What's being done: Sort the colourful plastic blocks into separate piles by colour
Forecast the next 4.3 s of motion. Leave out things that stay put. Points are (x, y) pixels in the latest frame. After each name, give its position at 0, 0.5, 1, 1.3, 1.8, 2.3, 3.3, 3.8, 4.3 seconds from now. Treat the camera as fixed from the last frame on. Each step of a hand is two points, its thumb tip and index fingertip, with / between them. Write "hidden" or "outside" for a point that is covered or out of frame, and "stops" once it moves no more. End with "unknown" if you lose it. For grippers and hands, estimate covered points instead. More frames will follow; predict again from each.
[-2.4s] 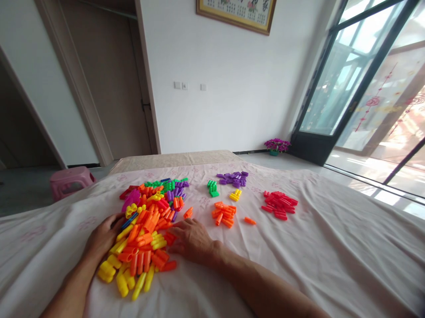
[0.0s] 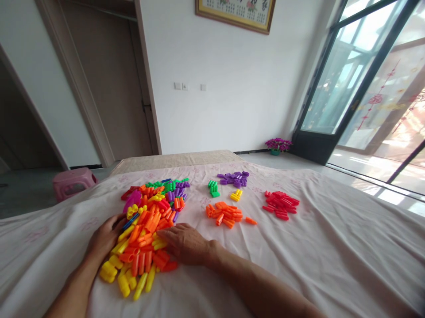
yellow pronged block: (159, 241) (166, 234) (208, 190) (233, 188) (234, 190) (236, 193) stops
wide orange block: (179, 203) (179, 203) (179, 203) (179, 203) (179, 203) (179, 203) (179, 203) (178, 203) (178, 216)
right hand: (165, 252)/(155, 238) (174, 240)/(171, 237) (213, 195)/(211, 195) (238, 189)/(236, 186) (223, 190)/(218, 187) (174, 238)/(163, 231) (200, 209)/(190, 210) (184, 213)/(176, 198) (183, 190)/(180, 184)

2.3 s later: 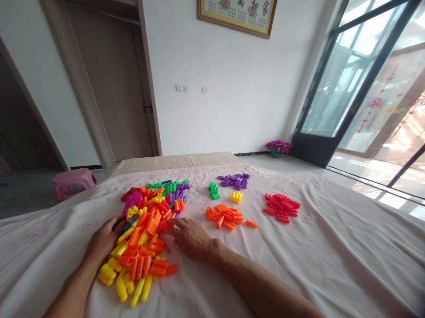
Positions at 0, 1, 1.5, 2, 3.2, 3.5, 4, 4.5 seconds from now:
wide orange block: (179, 205) (179, 205) (178, 205) (178, 218) stops
purple pronged block: (183, 195) (183, 195) (183, 195) (180, 188) (236, 177) (238, 178) (238, 178) hidden
right hand: (174, 240)/(163, 233) (201, 212)/(190, 212) (184, 215)/(176, 200) (184, 192)/(180, 185) (236, 179)/(235, 172) (204, 191)/(197, 187) (196, 198)/(193, 196) (197, 203)/(196, 203)

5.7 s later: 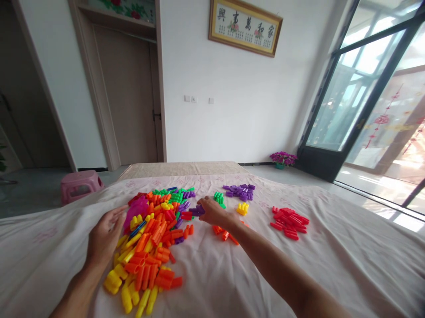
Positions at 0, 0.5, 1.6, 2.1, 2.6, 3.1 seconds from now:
wide purple block: (197, 211) (180, 225) (180, 230) (177, 238) (177, 238) (182, 239)
right hand: (202, 217)/(198, 208) (181, 232)/(180, 226) (182, 237)/(180, 227) (220, 203)/(220, 203) (214, 208)/(208, 206) (189, 240)/(184, 240)

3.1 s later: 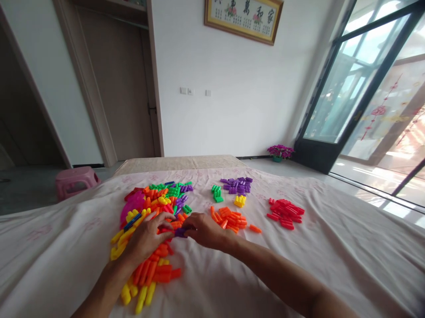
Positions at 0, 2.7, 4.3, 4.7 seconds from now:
wide purple block: (180, 232) (235, 186) hidden hidden
right hand: (186, 233)/(182, 233) (216, 187)/(210, 182) (194, 190)/(189, 184) (185, 194)/(182, 191)

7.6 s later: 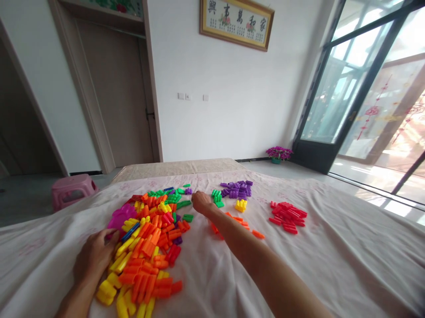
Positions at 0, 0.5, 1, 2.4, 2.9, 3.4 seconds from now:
wide orange block: (183, 226) (183, 226) (183, 226) (183, 226) (183, 225) (200, 215)
small green block: (188, 217) (188, 217) (188, 217) (193, 210) (214, 204) (214, 204)
right hand: (196, 201)/(193, 202) (193, 249)/(189, 239) (199, 256)/(195, 255) (199, 215)/(194, 213) (191, 228)/(181, 217) (208, 222)/(198, 220)

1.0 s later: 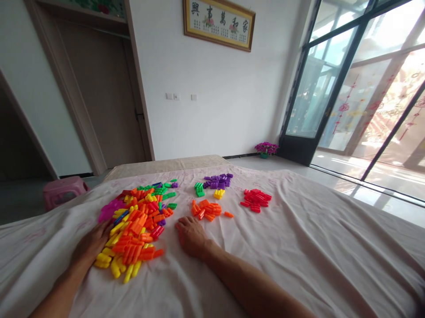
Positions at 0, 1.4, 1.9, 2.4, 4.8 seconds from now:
wide orange block: (167, 213) (167, 213) (168, 212) (182, 203) (193, 220)
small green block: (172, 206) (177, 199) (195, 193) stops
red block: (158, 232) (158, 232) (158, 232) (158, 232) (227, 193)
right hand: (179, 232)/(176, 232) (182, 203)/(178, 202) (173, 213)/(166, 205) (187, 207)/(179, 206) (230, 195)/(229, 194)

